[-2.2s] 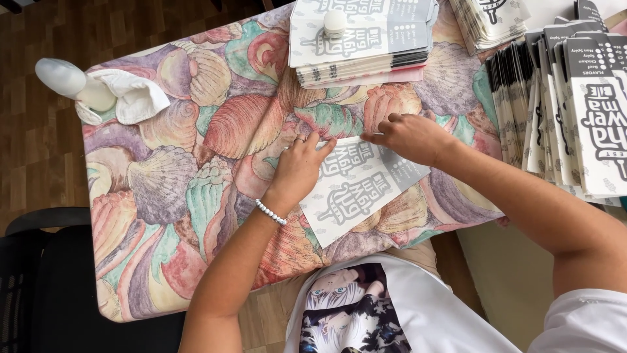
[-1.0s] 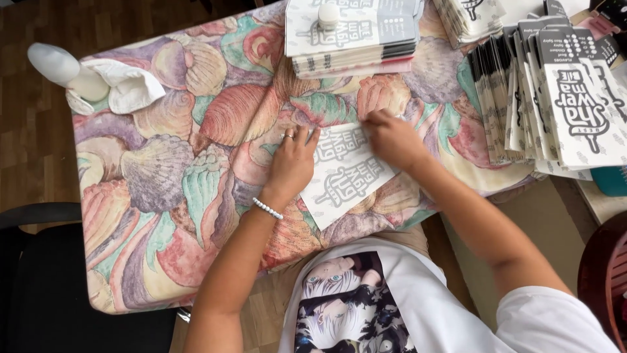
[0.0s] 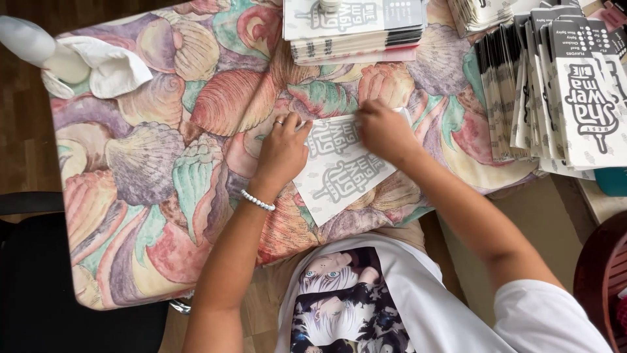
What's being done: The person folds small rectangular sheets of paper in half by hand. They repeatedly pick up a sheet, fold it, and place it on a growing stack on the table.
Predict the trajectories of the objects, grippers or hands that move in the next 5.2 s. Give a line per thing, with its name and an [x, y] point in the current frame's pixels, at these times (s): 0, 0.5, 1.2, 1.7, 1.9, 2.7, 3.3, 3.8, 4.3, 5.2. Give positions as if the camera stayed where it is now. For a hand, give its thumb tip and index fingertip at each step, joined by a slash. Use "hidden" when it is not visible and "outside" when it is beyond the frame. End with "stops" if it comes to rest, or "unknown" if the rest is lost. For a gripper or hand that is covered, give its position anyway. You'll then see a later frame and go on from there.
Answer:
printed paper shawarma wrapper: [347, 160] [350, 160] [370, 156] [355, 124] [394, 131] [351, 141] [354, 155] stops
left hand: [299, 145]/[310, 125] [301, 145]/[311, 124] [361, 135]/[355, 119] [336, 148]/[331, 130] [270, 192]/[285, 121] [289, 156]/[296, 151] [299, 192]/[305, 187] [302, 194]/[306, 189] [297, 193]/[306, 189] [296, 192]/[307, 195]
right hand: [361, 125]/[358, 120] [396, 117]/[398, 121] [426, 117]/[451, 90] [388, 135]/[397, 139] [431, 110]/[439, 91] [333, 198]/[329, 195] [336, 196]/[335, 192] [329, 182]/[327, 184] [352, 176]/[347, 179] [389, 169]/[385, 170]

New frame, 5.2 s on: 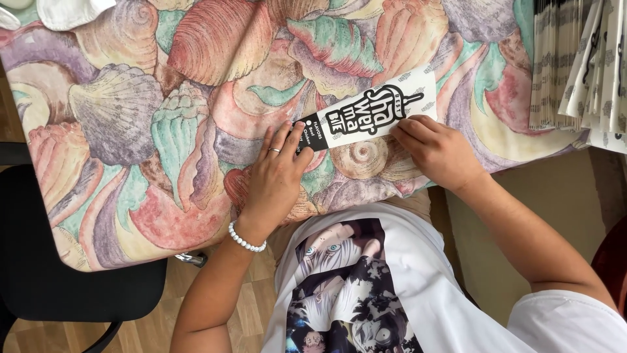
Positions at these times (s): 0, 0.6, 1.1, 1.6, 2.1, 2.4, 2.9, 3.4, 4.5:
left hand: [293, 157]/[306, 161] [293, 154]/[305, 153] [302, 155]/[310, 153] [303, 153]/[310, 155] [296, 158]/[315, 155] [298, 160]/[321, 151] [296, 156]/[321, 150] [302, 157]/[319, 156] [309, 146]/[332, 129]
right hand: [405, 135]/[399, 135] [413, 130]/[410, 131] [370, 131]/[371, 132] [333, 107]/[335, 113] [433, 76]/[427, 74] [386, 145]/[379, 141] [422, 129]/[417, 128] [420, 130]/[416, 127] [385, 93]/[372, 86]

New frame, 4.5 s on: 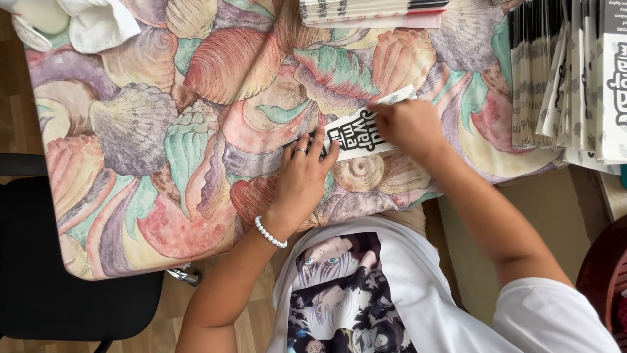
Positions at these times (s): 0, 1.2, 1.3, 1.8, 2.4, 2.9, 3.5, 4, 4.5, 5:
printed paper shawarma wrapper: [359, 132] [370, 138] [393, 130] [355, 138] [461, 138] [609, 65] [600, 50] stops
left hand: [314, 161]/[335, 146] [345, 136]/[345, 138] [349, 140]/[356, 137] [322, 125]/[339, 123] [356, 71]/[353, 85] [336, 1]/outside outside outside outside outside
right hand: [383, 115]/[371, 109] [378, 142]/[381, 123] [362, 134]/[366, 108] [383, 132]/[407, 86] [498, 125]/[494, 114] [602, 16]/outside outside outside outside outside

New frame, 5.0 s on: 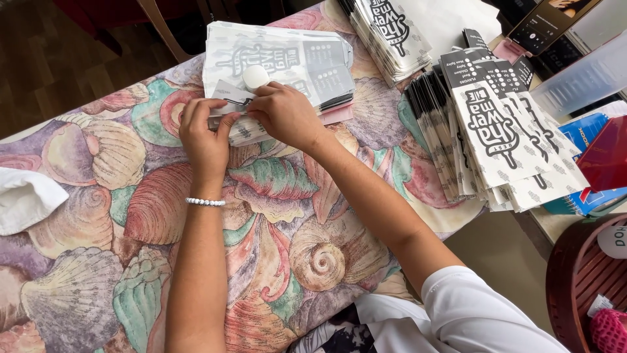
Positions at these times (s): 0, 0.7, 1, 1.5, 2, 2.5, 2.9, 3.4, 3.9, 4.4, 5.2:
printed paper shawarma wrapper: [277, 63] [277, 64] [277, 64] [277, 63] [279, 62] [278, 65] [279, 65] [276, 67] [265, 72] [256, 31] [275, 179]
small white-capped bottle: [256, 77] [256, 77] [256, 77] [256, 77] [256, 77] [256, 77] [256, 77] [254, 90] [251, 107] [252, 81] [253, 92]
left hand: [239, 110]/[225, 105] [236, 117]/[222, 115] [234, 115]/[227, 116] [225, 115]/[226, 112] [230, 114]/[226, 109] [221, 107]/[218, 107] [218, 110]/[194, 69] [234, 102]/[220, 108] [221, 72]/[216, 68] [198, 32]/[195, 32] [253, 251]/[261, 234]
right hand: [252, 115]/[252, 113] [251, 95]/[252, 96] [251, 105]/[252, 104] [249, 103]/[252, 102] [247, 104]/[252, 103] [248, 105]/[252, 105] [250, 106]/[251, 103] [257, 77]/[263, 69] [237, 121]/[242, 101] [254, 107]/[259, 76] [320, 157]/[321, 147]

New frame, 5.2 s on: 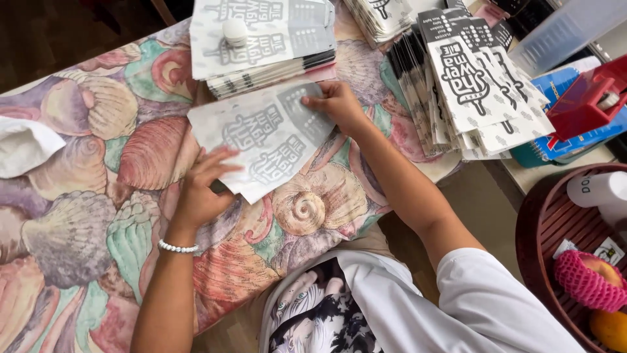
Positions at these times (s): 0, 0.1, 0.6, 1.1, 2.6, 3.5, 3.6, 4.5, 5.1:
printed paper shawarma wrapper: [263, 135] [257, 130] [249, 136] [231, 125] [235, 126] [232, 130] [234, 128] [230, 136] [233, 154]
left hand: [236, 188]/[244, 171] [223, 177]/[205, 146] [208, 152]/[210, 147] [204, 150]/[192, 133] [203, 151]/[203, 146] [205, 158]/[204, 152] [206, 156]/[204, 150] [207, 157]/[207, 155] [222, 179]/[213, 166]
right hand: [301, 103]/[302, 95] [302, 100]/[304, 92] [307, 95]/[306, 84] [291, 107]/[292, 79] [291, 121]/[292, 102] [290, 124]/[292, 106] [290, 123]/[292, 103] [246, 95]/[248, 94] [242, 108]/[241, 106]

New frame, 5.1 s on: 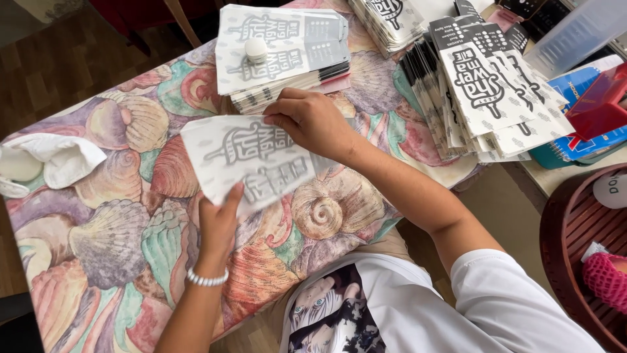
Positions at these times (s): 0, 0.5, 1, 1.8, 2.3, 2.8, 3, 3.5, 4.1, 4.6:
printed paper shawarma wrapper: [257, 160] [294, 206] [290, 202] [295, 201] [299, 202] [299, 202] [300, 201] [296, 201] [303, 202] [302, 207]
left hand: [247, 183]/[238, 172] [249, 174]/[245, 161] [249, 175]/[248, 169] [247, 176]/[243, 173] [238, 176]/[240, 178] [240, 178]/[252, 178] [241, 179]/[252, 180] [239, 174]/[253, 182] [247, 185]/[257, 168] [255, 190]/[258, 171]
right hand: [266, 117]/[265, 115] [277, 166]/[274, 162] [276, 167]/[276, 163] [302, 155]/[303, 153] [311, 152]/[292, 154] [308, 155]/[291, 160] [307, 155]/[293, 161] [301, 159]/[271, 165] [306, 156]/[274, 167] [304, 160]/[276, 170]

